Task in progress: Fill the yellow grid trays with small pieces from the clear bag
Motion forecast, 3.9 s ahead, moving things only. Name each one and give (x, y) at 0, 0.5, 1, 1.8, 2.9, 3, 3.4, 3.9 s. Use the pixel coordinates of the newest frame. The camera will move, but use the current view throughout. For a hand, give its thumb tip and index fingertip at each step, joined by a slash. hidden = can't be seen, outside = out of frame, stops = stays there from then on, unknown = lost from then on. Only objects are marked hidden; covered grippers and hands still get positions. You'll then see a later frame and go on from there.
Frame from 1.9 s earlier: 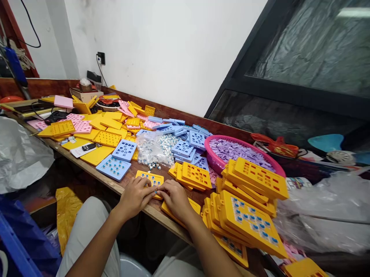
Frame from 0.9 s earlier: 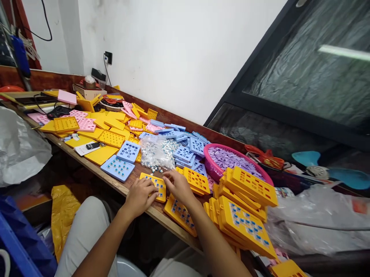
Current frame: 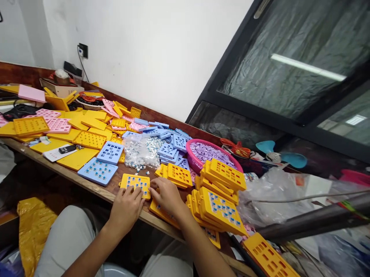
yellow grid tray: (135, 185) (138, 185) (165, 196) (175, 197) stops
yellow grid tray: (179, 174) (179, 174) (179, 174) (179, 174) (174, 178) (160, 178) (129, 188) (133, 190)
left hand: (143, 197)/(145, 195) (139, 199)/(140, 176) (164, 213)/(169, 184) (177, 196)/(178, 180) (157, 184)/(164, 177) (147, 189)/(155, 181) (118, 198)/(126, 190) (128, 181)/(128, 183)
right hand: (151, 188)/(151, 185) (168, 227)/(168, 213) (187, 237)/(187, 223) (231, 245)/(245, 233) (225, 245)/(246, 232) (229, 249)/(250, 236) (225, 264)/(237, 260) (150, 177)/(147, 171)

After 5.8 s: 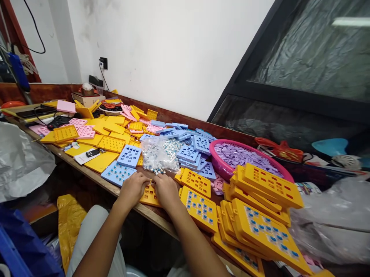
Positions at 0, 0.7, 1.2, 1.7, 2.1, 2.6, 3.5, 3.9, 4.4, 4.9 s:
left hand: (148, 181)/(152, 182) (149, 193)/(152, 187) (147, 194)/(150, 183) (146, 192)/(151, 181) (146, 193)/(151, 182) (146, 192)/(150, 182) (157, 176)/(159, 173) (152, 175)/(155, 172) (147, 184)/(150, 180) (148, 187)/(154, 185)
right hand: (155, 181)/(153, 183) (150, 194)/(150, 190) (151, 184)/(153, 182) (152, 181)/(152, 182) (152, 184)/(151, 182) (152, 184)/(151, 184) (162, 175)/(166, 170) (164, 176)/(161, 172) (159, 186)/(153, 179) (163, 187)/(156, 187)

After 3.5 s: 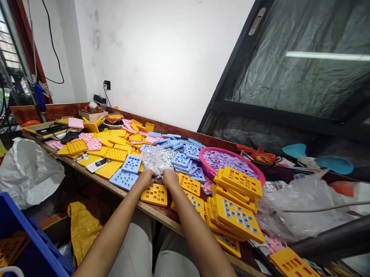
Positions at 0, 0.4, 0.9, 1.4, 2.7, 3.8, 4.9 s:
left hand: (156, 180)/(157, 178) (152, 178)/(154, 176) (148, 186)/(151, 183) (149, 188)/(154, 187) (150, 194)/(154, 194) unknown
right hand: (160, 179)/(163, 176) (161, 179)/(159, 176) (158, 188)/(153, 183) (161, 189)/(156, 189) (155, 187)/(155, 178) (164, 179)/(162, 179) (156, 193)/(154, 193)

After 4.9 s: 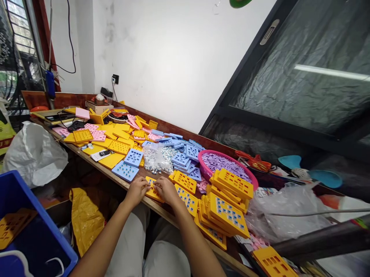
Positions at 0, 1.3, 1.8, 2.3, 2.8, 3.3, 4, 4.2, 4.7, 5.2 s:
left hand: (149, 186)/(151, 187) (151, 192)/(152, 189) (153, 171)/(156, 171) (155, 173)/(157, 171) (152, 187)/(154, 186) (152, 187)/(154, 188) (155, 196)/(157, 191) (152, 181)/(154, 177) (155, 161)/(154, 154) (160, 161)/(160, 159)
right hand: (155, 186)/(153, 185) (153, 190)/(154, 191) (159, 180)/(159, 183) (161, 173)/(161, 171) (163, 186)/(158, 184) (162, 187)/(158, 186) (157, 193)/(158, 191) (155, 193)/(156, 192) (163, 169)/(166, 160) (164, 165)/(162, 162)

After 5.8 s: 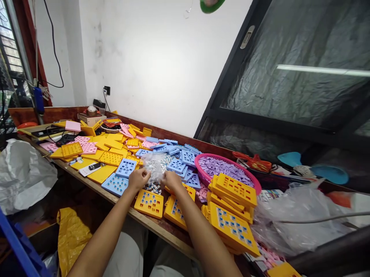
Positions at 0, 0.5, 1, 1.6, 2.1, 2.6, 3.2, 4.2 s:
left hand: (149, 173)/(147, 176) (141, 186)/(148, 187) (146, 183)/(146, 183) (144, 201)/(143, 195) (141, 200)/(144, 197) (144, 204)/(141, 202) (144, 204)/(141, 202) (146, 213)/(144, 208)
right hand: (161, 180)/(164, 178) (159, 182)/(158, 181) (159, 186)/(158, 186) (154, 204)/(157, 199) (159, 201)/(159, 198) (162, 202)/(154, 200) (160, 202)/(157, 201) (161, 202)/(159, 194)

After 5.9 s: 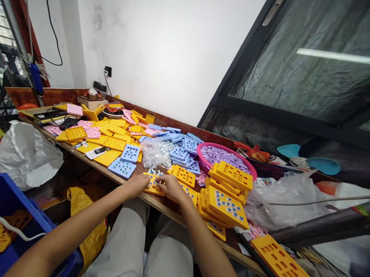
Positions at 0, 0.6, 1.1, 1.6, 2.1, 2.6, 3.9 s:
left hand: (147, 186)/(148, 185) (144, 182)/(142, 183) (143, 181)/(141, 182) (141, 181)/(141, 181) (144, 180)/(145, 179) (143, 183)/(141, 182) (144, 181)/(143, 183)
right hand: (159, 183)/(155, 180) (152, 184)/(153, 182) (151, 183)/(151, 184) (153, 173)/(154, 177) (154, 167)/(153, 165) (151, 180)/(150, 175) (150, 184)/(148, 181)

